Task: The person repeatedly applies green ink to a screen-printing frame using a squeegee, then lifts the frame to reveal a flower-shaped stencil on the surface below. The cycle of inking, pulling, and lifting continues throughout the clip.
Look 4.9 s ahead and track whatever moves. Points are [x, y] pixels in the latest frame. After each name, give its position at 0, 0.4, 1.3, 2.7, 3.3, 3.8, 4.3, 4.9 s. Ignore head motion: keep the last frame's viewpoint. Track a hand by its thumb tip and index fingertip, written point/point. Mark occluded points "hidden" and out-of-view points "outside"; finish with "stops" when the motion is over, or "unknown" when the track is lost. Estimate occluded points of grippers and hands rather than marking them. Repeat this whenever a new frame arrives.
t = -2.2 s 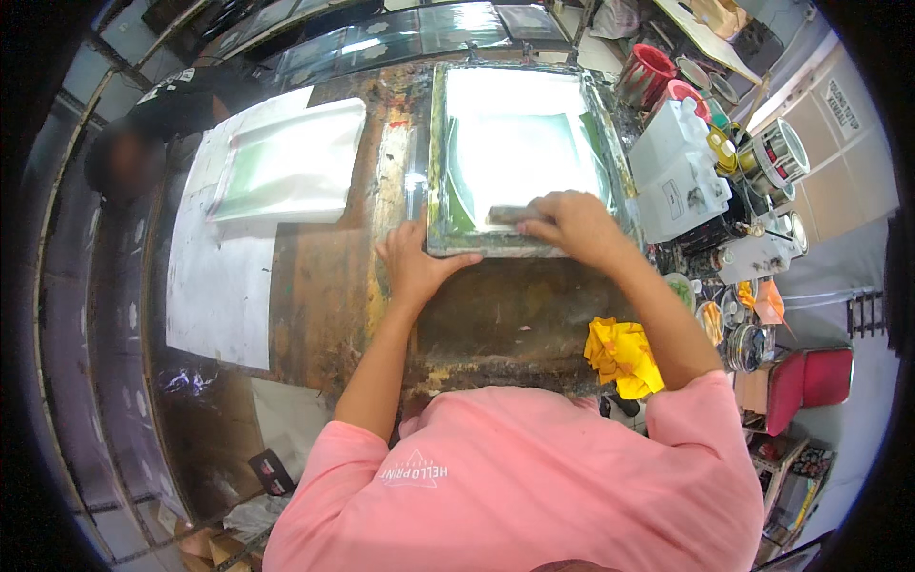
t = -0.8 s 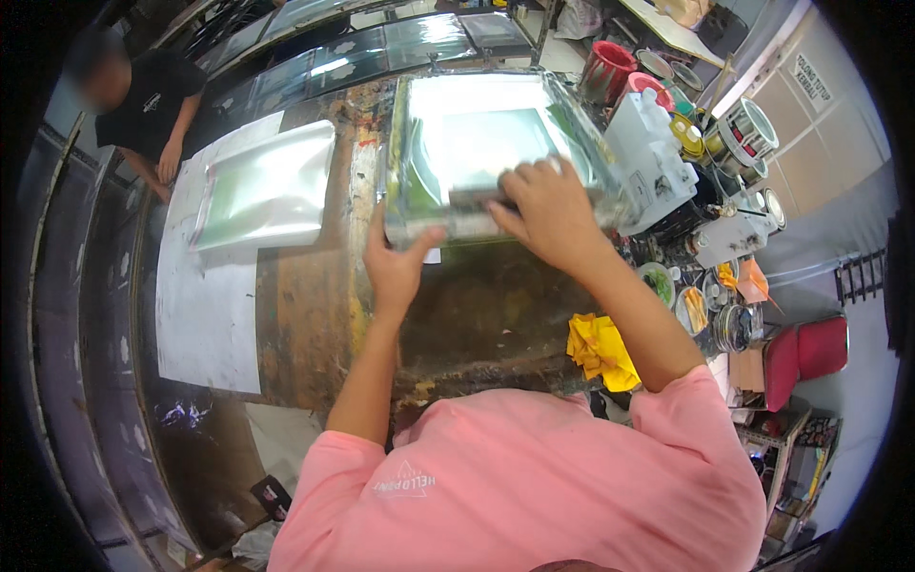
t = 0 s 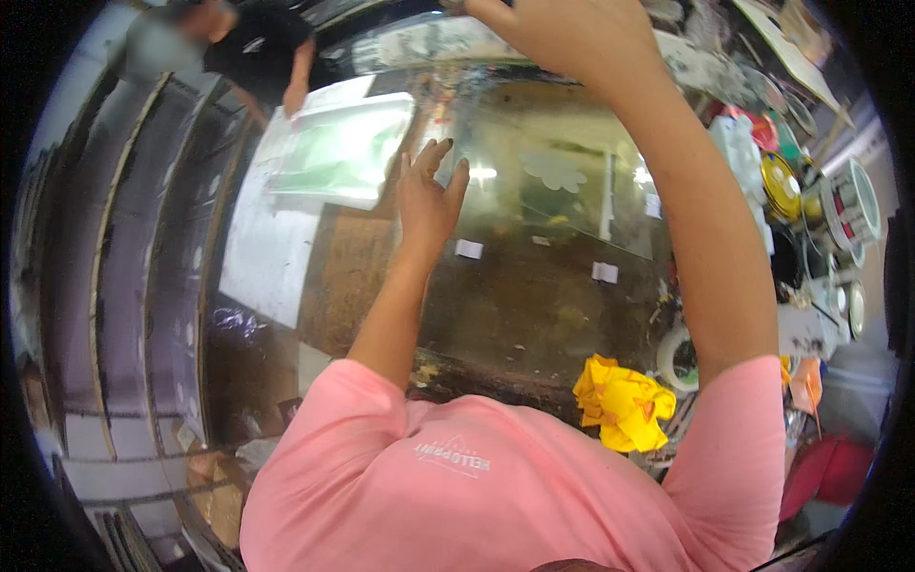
wooden squeegee: [479, 6] [525, 23] [547, 36] hidden [548, 173] [556, 224] [561, 113] [541, 207]
screen-printing frame: [543, 43] [528, 56] [531, 67] [519, 67] [539, 156] [560, 175] [550, 174] [547, 159]
clear plastic sheet: [540, 172] [368, 138] [267, 143] hidden hidden hidden hidden hidden
clear plastic sheet: hidden hidden hidden [541, 194] [512, 244] hidden hidden hidden
left hand: [465, 170]/[441, 149] [303, 176]/[289, 163] [375, 180]/[371, 167] [604, 314]/[604, 234] [479, 223]/[454, 173] [493, 285]/[459, 227] [493, 283]/[452, 214] [481, 235]/[442, 184]
right hand: outside/[528, 3] [495, 26]/[541, 21] [524, 37]/[570, 22] outside [520, 187]/[550, 155] [535, 237]/[551, 216] [548, 119]/[562, 110] [532, 216]/[552, 195]

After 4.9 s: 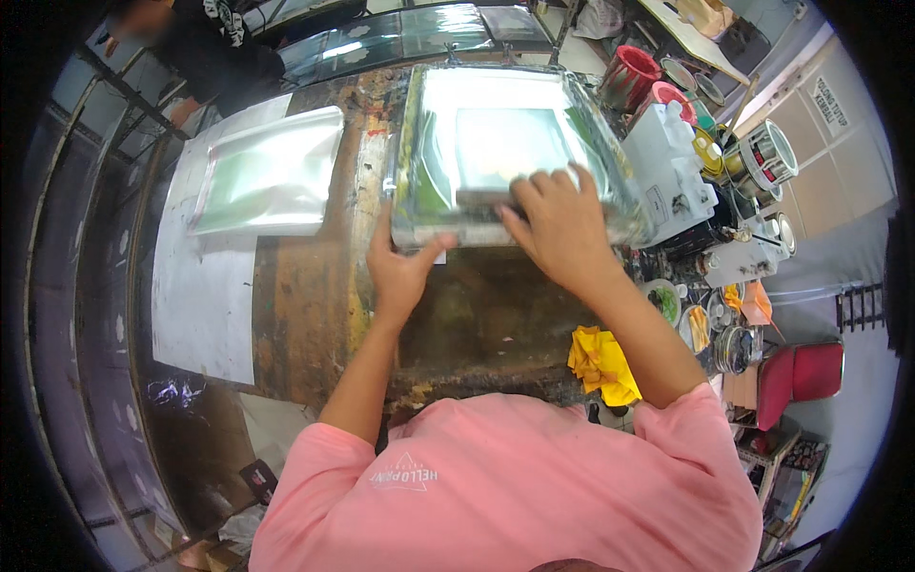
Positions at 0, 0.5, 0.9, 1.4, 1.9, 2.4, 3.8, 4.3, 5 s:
wooden squeegee: [515, 200] [516, 100] [512, 3] [511, 16] [506, 19] [508, 15] [512, 14] hidden hidden
screen-printing frame: [512, 154] [509, 50] [482, 40] [483, 51] [486, 60] [502, 50] [498, 51] [523, 63] [502, 69]
clear plastic sheet: hidden [498, 176] [465, 159] [317, 144] [252, 118] [252, 118] hidden hidden hidden
clear plastic sheet: hidden hidden hidden hidden hidden [282, 169] [267, 174] [479, 186] [488, 190]
left hand: [457, 237]/[397, 193] [463, 276]/[406, 219] [384, 172]/[367, 148] [271, 184]/[240, 170] [298, 207]/[289, 199] [323, 174]/[319, 182] [309, 157]/[303, 155] [559, 269]/[530, 202] [577, 288]/[552, 219]
right hand: [507, 210]/[523, 187] [497, 12]/[541, 28] outside/[540, 12] [505, 17]/[535, 10] [503, 21]/[532, 6] [495, 12]/[538, 24] [501, 17]/[544, 28] [493, 13]/[533, 24] outside/[540, 7]

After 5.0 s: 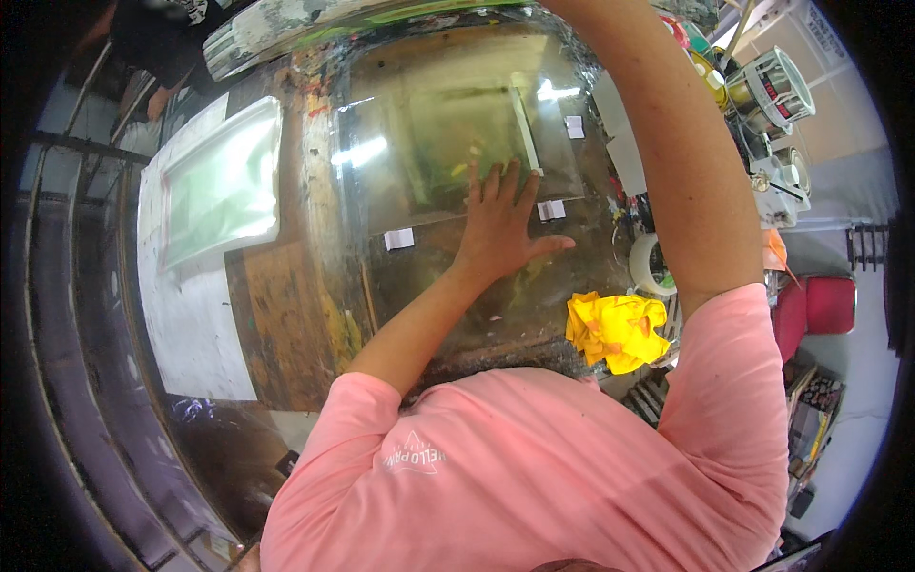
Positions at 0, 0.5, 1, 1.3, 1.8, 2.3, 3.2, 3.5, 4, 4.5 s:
wooden squeegee: hidden hidden hidden hidden [482, 215] [447, 81] [480, 175] outside [489, 107] outside
screen-printing frame: [415, 14] [420, 13] [416, 22] [403, 22] [465, 127] [464, 130] [466, 114] [457, 28] [474, 95] [463, 28]
left hand: [569, 247]/[531, 171] [565, 245]/[529, 181] [563, 244]/[530, 188] [505, 188]/[465, 167] [430, 256]/[368, 215] [433, 268]/[367, 214] [402, 215]/[341, 178] [330, 143]/[255, 111] [365, 189]/[310, 141] [439, 211]/[377, 175]
right hand: outside outside outside outside [467, 229]/[480, 209] [428, 95]/[445, 81] [465, 187]/[485, 154] outside [435, 118]/[458, 33] outside

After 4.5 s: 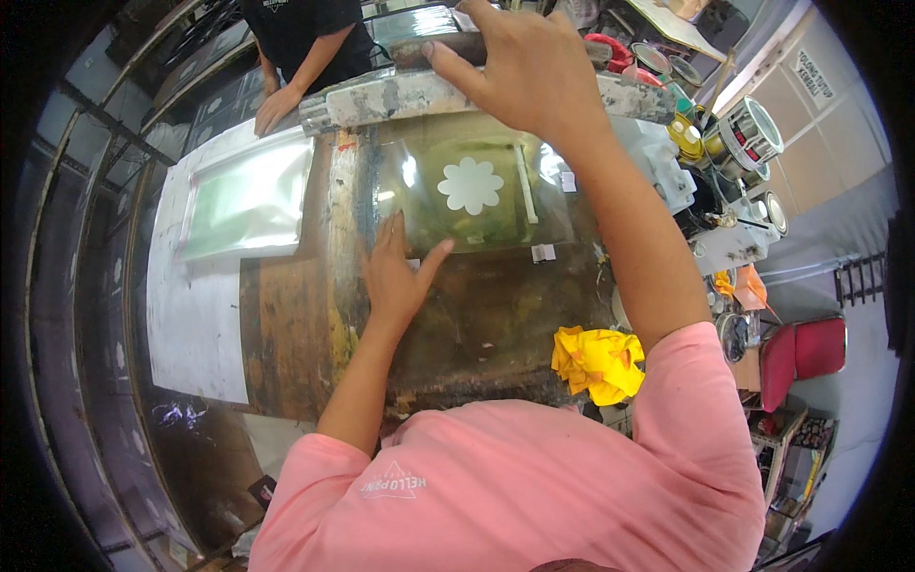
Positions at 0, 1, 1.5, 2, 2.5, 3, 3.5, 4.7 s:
wooden squeegee: [483, 51] [466, 25] [469, 26] hidden hidden hidden [477, 115] [465, 129]
screen-printing frame: [483, 89] [447, 62] [449, 59] [466, 64] [451, 68] [447, 75] [464, 134] [471, 173]
clear plastic sheet: [469, 186] [291, 167] [227, 108] [227, 108] hidden hidden hidden hidden
clear plastic sheet: hidden hidden [236, 206] [438, 186] [460, 195] [458, 197] [451, 221] hidden
left hand: [445, 246]/[395, 209] [287, 232]/[260, 212] [258, 207]/[262, 206] [512, 272]/[482, 210] [554, 287]/[528, 218] [555, 287]/[530, 224] [388, 186]/[365, 148] [438, 292]/[376, 240]
right hand: [438, 51]/[483, 30] [450, 27]/[481, 2] [448, 28]/[480, 5] [434, 17]/[486, 16] outside [437, 2]/[487, 2] [451, 116]/[480, 56] [452, 140]/[462, 127]

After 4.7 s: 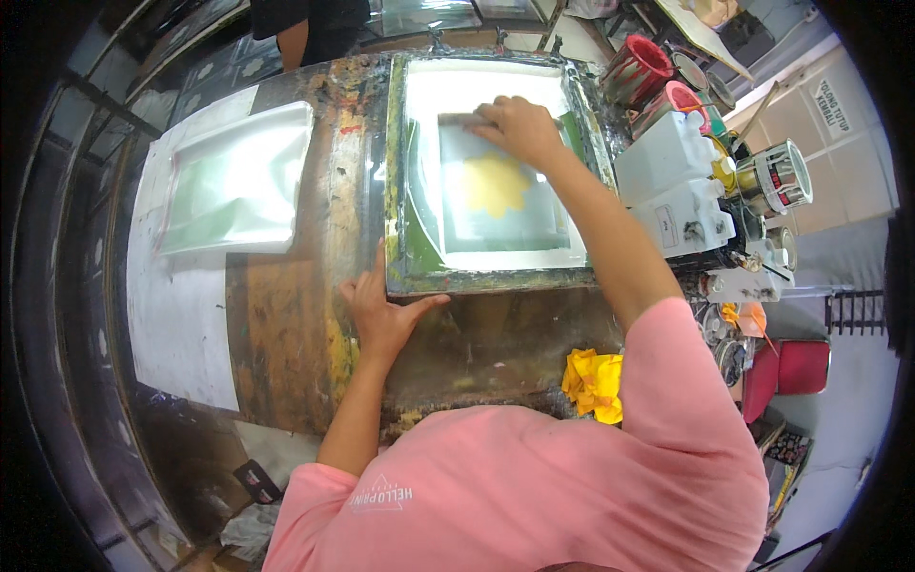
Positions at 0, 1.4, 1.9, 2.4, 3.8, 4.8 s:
wooden squeegee: [486, 120] hidden [531, 2] [528, 14] hidden [506, 240]
screen-printing frame: [493, 174] [513, 41] [493, 49] [498, 55] [512, 57] [495, 177]
clear plastic sheet: hidden [480, 177] [291, 136] [269, 71] hidden hidden
clear plastic sheet: hidden hidden hidden [224, 197] [494, 204] hidden
left hand: [447, 302]/[381, 241] [397, 199]/[362, 170] [241, 196]/[210, 182] [252, 206]/[250, 202] [570, 309]/[554, 233] [443, 305]/[391, 249]
right hand: [471, 131]/[483, 118] outside/[568, 2] [522, 8]/outside [520, 16]/[554, 0] outside/[558, 1] [485, 253]/[496, 230]

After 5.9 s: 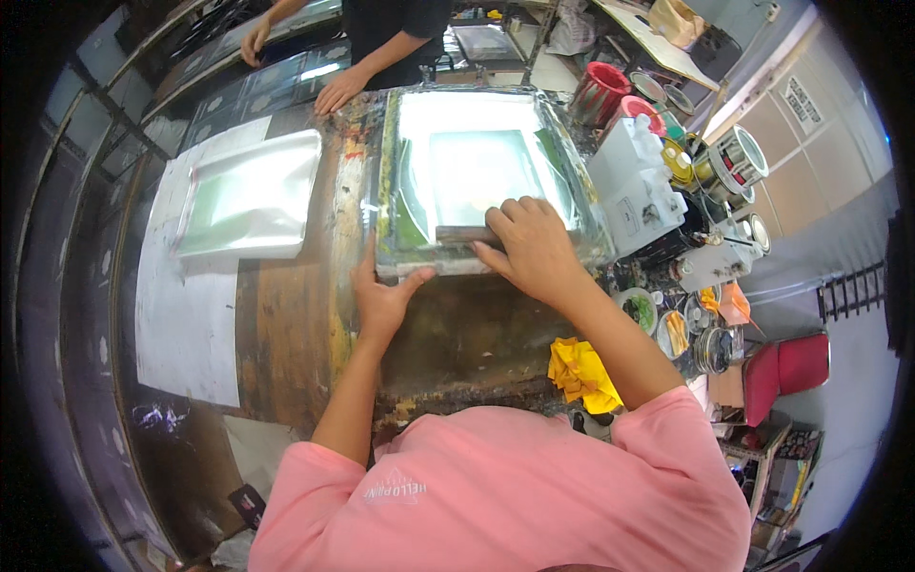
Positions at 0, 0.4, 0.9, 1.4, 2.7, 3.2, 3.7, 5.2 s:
wooden squeegee: [489, 235] [505, 69] [489, 20] [485, 33] [476, 35] hidden hidden [486, 241]
screen-printing frame: [483, 179] [502, 109] [477, 59] [466, 68] [474, 75] [483, 83] [484, 88] [480, 185]
clear plastic sheet: hidden [484, 190] [460, 171] [303, 174] hidden hidden hidden hidden
clear plastic sheet: hidden hidden hidden hidden [369, 194] [460, 209] [463, 210] hidden
left hand: [431, 265]/[377, 223] [430, 263]/[368, 217] [392, 205]/[367, 180] [246, 191]/[225, 170] [435, 240]/[413, 223] [542, 299]/[519, 232] [542, 302]/[519, 237] [434, 286]/[388, 241]
right hand: [480, 241]/[499, 222] [465, 72]/[501, 66] [469, 21]/[501, 18] [477, 29]/[515, 37] [462, 34]/[493, 30] [465, 12]/[506, 28] [470, 14]/[509, 31] [479, 253]/[487, 237]

